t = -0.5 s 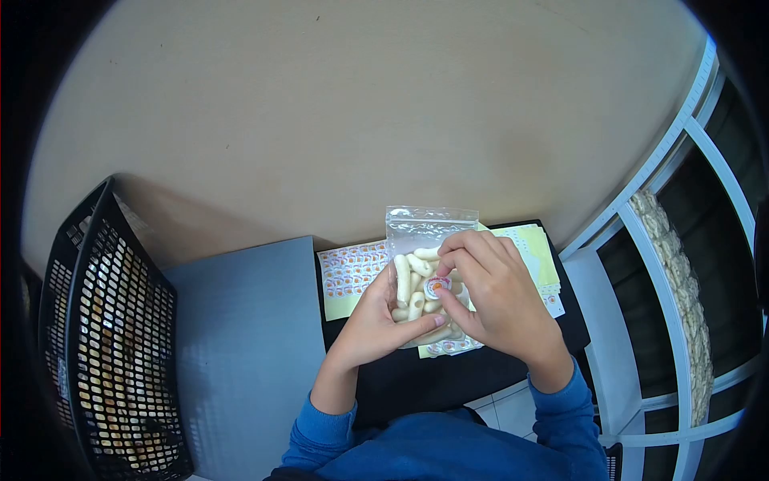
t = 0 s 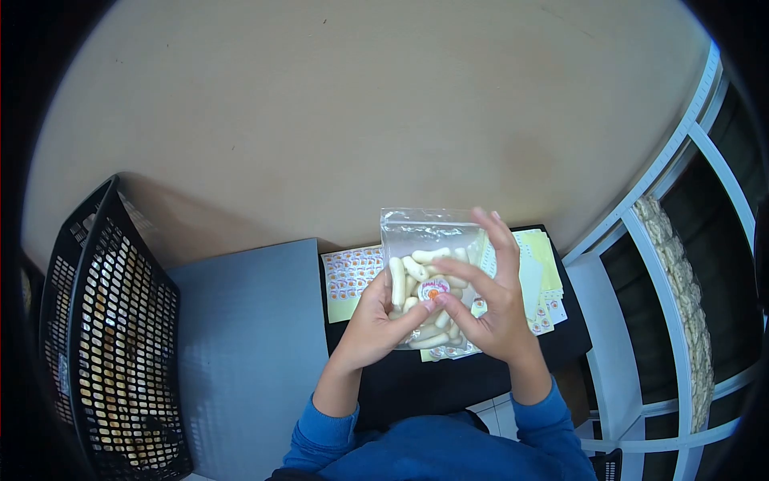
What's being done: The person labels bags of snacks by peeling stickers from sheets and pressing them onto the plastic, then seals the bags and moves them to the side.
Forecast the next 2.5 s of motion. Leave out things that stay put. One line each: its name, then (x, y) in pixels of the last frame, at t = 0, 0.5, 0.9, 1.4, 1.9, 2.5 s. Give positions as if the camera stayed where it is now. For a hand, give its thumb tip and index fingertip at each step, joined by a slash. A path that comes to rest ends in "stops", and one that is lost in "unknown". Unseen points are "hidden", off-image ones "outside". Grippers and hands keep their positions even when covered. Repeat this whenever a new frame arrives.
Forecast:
clear zip bag of white snacks: (428, 285) (443, 285) (437, 291) (405, 332) (418, 338) (418, 338)
yellow sheet of small white labels: (519, 267) (519, 267) (519, 267) (507, 268) (511, 246) (438, 190)
round pink and orange logo sticker: (434, 291) (443, 298) (431, 300) (401, 336) hidden hidden
left hand: (432, 302)/(424, 263) (442, 314)/(437, 270) (436, 307)/(428, 280) (403, 344)/(395, 328) (449, 301)/(442, 280) (427, 285)/(423, 261)
right hand: (446, 295)/(447, 257) (446, 279)/(458, 238) (455, 288)/(474, 253) (499, 295)/(498, 287) (514, 295)/(512, 297) (445, 297)/(452, 277)

